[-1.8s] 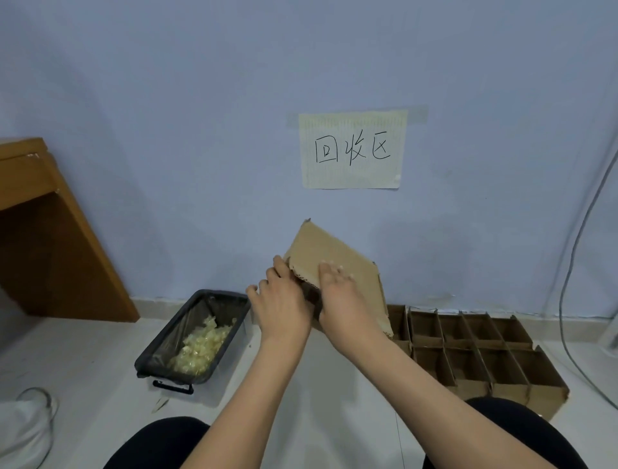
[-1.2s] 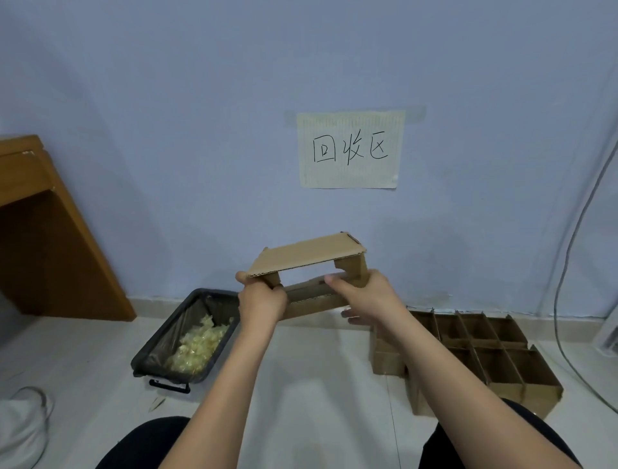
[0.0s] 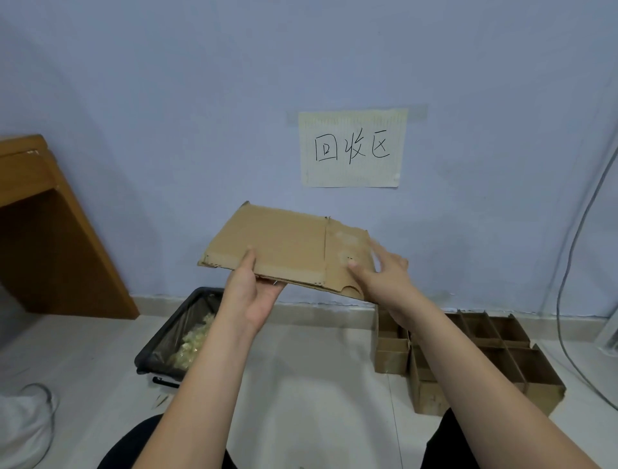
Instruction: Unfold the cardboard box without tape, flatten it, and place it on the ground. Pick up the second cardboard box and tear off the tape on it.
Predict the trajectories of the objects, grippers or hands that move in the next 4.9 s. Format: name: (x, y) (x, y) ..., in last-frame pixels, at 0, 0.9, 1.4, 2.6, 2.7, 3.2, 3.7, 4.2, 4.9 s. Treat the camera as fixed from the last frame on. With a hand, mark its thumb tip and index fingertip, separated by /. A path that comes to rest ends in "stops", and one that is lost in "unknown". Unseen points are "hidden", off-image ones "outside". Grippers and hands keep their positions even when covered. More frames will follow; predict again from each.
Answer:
brown cardboard box without tape: (288, 250) (316, 274) (320, 336) (320, 405) (319, 408) (318, 398) stops
brown cardboard box with tape: (391, 343) (391, 343) (391, 343) (391, 343) (391, 343) (391, 343) (378, 276) (362, 167) hidden
strip of clear packing tape: hidden hidden hidden hidden hidden hidden hidden (357, 311) (327, 245)
left hand: (260, 247)/(271, 243) (283, 282)/(277, 275) (287, 331)/(279, 327) (290, 404)/(294, 391) (290, 407)/(294, 393) (320, 339)/(322, 322) (369, 343)/(376, 328) (349, 283)/(345, 276) (308, 276)/(305, 216)
right hand: (351, 257)/(363, 244) (379, 258)/(404, 248) (353, 345)/(360, 344) (353, 412)/(357, 406) (354, 413)/(358, 408) (372, 341)/(373, 332) (382, 343)/(380, 340) (361, 275)/(367, 273) (354, 219)/(376, 218)

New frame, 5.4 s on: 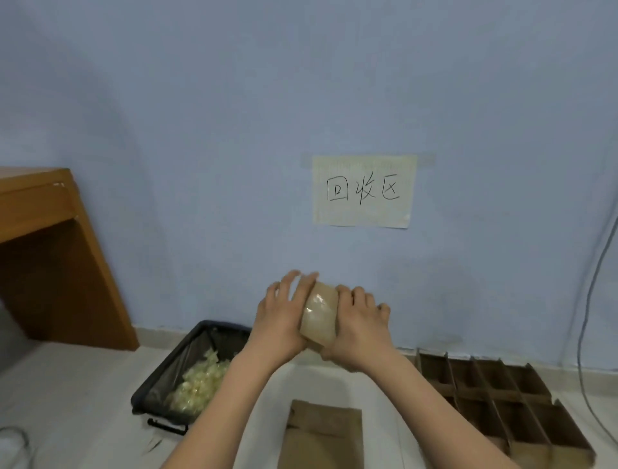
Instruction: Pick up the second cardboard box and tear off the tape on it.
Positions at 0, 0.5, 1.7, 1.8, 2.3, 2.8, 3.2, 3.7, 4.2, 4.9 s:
brown cardboard box with tape: (322, 315) (356, 300) (327, 307) (326, 307) (324, 306) (331, 315) (332, 317) (329, 320) stops
strip of clear packing tape: (320, 311) (406, 308) (355, 300) (354, 300) (350, 302) (359, 307) (360, 309) (362, 310) (355, 307) (358, 312)
left hand: (310, 334)/(312, 271) (383, 354)/(377, 319) (323, 302)/(325, 293) (322, 302)/(324, 294) (316, 301)/(317, 294) (327, 308)/(330, 304) (331, 310)/(332, 307) (334, 312)/(333, 309) (324, 310)/(325, 304) (335, 309)/(323, 314)
right hand: (318, 347)/(341, 288) (368, 287)/(416, 317) (348, 312)/(375, 257) (349, 313)/(372, 259) (337, 319)/(349, 301) (348, 305)/(366, 276) (349, 308)/(366, 272) (366, 308)/(377, 275) (344, 315)/(358, 276) (367, 306)/(381, 275)

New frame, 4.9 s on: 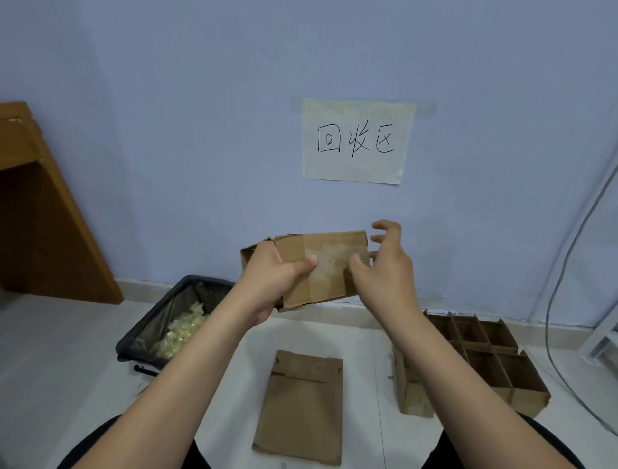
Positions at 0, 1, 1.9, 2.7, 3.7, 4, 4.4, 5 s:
brown cardboard box with tape: (311, 269) (305, 271) (302, 272) (299, 277) (296, 286) (298, 287) (296, 286) (290, 287)
strip of clear packing tape: (346, 259) (338, 261) (340, 262) (338, 270) (316, 274) (318, 273) (316, 275) (311, 272)
left hand: (322, 255)/(310, 261) (328, 256)/(312, 267) (327, 254)/(308, 262) (330, 263)/(307, 274) (292, 267)/(297, 259) (293, 267)/(299, 258) (293, 266)/(299, 259) (287, 264)/(292, 256)
right hand: (355, 254)/(371, 223) (338, 262)/(341, 261) (347, 260)/(347, 257) (346, 272)/(351, 288) (319, 272)/(317, 272) (321, 271)/(318, 272) (320, 276)/(316, 277) (315, 271)/(312, 272)

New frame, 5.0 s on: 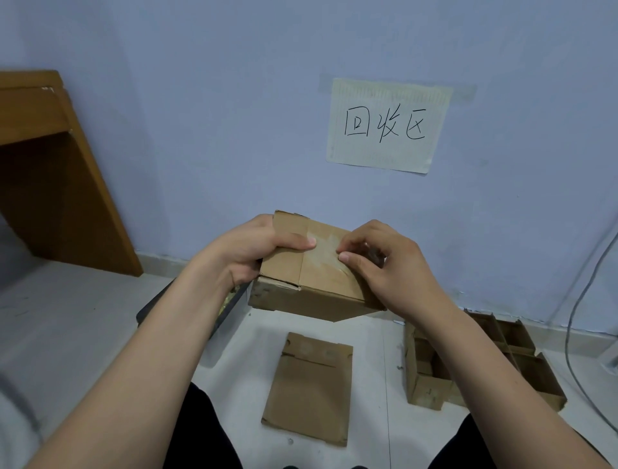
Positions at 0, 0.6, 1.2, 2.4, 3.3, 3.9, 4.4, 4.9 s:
brown cardboard box with tape: (316, 269) (305, 282) (304, 285) (309, 262) (347, 231) (344, 232) (336, 230) (325, 231)
strip of clear packing tape: (338, 255) (328, 273) (330, 272) (341, 266) (386, 225) (385, 224) (377, 222) (367, 229)
left hand: (314, 245)/(320, 238) (310, 261)/(316, 255) (306, 261)/(308, 256) (305, 248)/(306, 245) (347, 232)/(351, 228) (347, 231)/(350, 224) (339, 223)/(340, 218) (347, 230)/(334, 247)
right hand: (343, 255)/(340, 255) (334, 272)/(330, 276) (339, 265)/(341, 271) (348, 239)/(352, 226) (378, 226)/(398, 192) (373, 224)/(395, 197) (381, 219)/(382, 218) (371, 228)/(370, 228)

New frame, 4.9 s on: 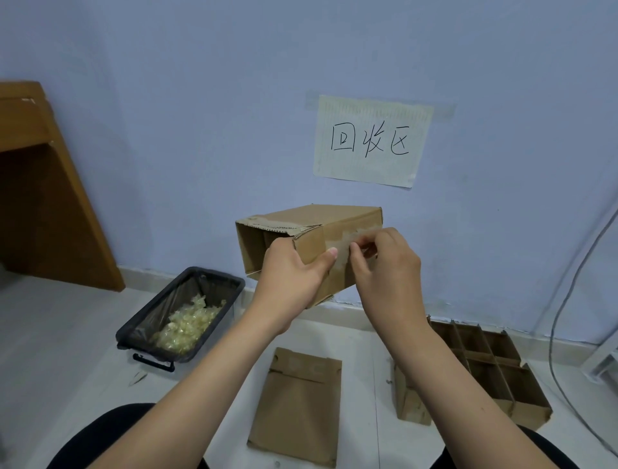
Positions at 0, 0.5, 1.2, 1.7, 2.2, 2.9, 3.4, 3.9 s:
brown cardboard box with tape: (310, 248) (326, 252) (311, 255) (314, 262) (309, 262) (318, 263) (305, 265) (295, 267)
strip of clear packing tape: (351, 246) (357, 248) (346, 247) (348, 252) (341, 251) (352, 254) (343, 256) (335, 265)
left hand: (332, 247)/(318, 264) (333, 244)/(322, 259) (332, 240)/(311, 249) (323, 253)/(323, 250) (321, 249)/(308, 258) (315, 254)/(310, 257) (311, 255)/(299, 262) (306, 257)/(283, 263)
right hand: (356, 244)/(354, 245) (362, 249)/(366, 253) (349, 251)/(349, 242) (354, 250)/(351, 254) (342, 253)/(344, 251) (361, 256)/(358, 258) (346, 263)/(338, 250) (336, 276)/(332, 263)

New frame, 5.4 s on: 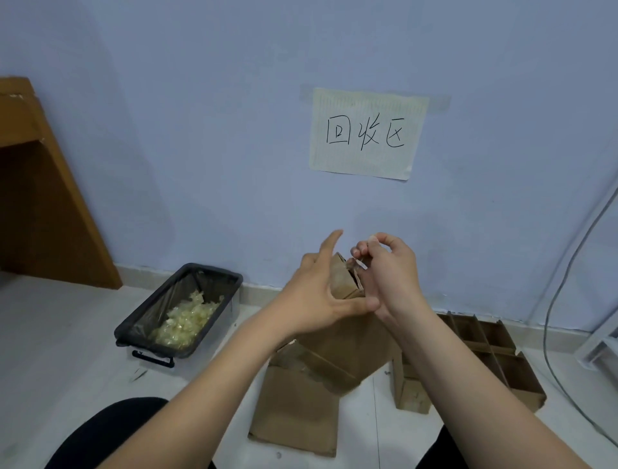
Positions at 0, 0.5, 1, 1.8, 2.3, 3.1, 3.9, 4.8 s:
brown cardboard box with tape: (338, 329) (337, 312) (336, 303) (308, 301) (306, 300) (307, 308) (306, 308) (314, 302)
strip of clear packing tape: (355, 261) (376, 253) (371, 261) (343, 268) (343, 265) (335, 273) (335, 277) (352, 265)
left hand: (381, 304)/(346, 232) (347, 307)/(355, 243) (344, 299)/(352, 255) (317, 310)/(336, 249) (314, 308)/(332, 248) (316, 314)/(336, 252) (315, 314)/(334, 256) (300, 309)/(304, 264)
right hand: (369, 244)/(368, 236) (414, 224)/(412, 219) (386, 222)/(375, 233) (362, 256)/(348, 260) (358, 263)/(347, 256) (340, 269)/(340, 266) (335, 278)/(331, 269) (378, 258)/(375, 259)

